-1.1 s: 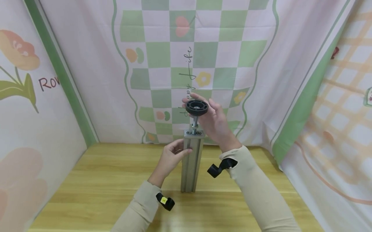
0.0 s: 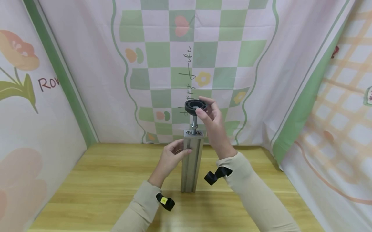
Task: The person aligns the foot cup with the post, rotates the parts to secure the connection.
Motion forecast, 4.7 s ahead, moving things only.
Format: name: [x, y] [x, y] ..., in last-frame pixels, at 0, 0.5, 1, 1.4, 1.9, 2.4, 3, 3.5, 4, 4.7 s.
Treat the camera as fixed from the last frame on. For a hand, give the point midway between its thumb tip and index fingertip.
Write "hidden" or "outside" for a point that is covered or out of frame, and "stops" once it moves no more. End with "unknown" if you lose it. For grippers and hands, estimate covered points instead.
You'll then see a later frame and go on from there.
right hand: [206, 104] [210, 96] [205, 101] [207, 102] [207, 106] [211, 97] [207, 99] [208, 103] [207, 109] [210, 94]

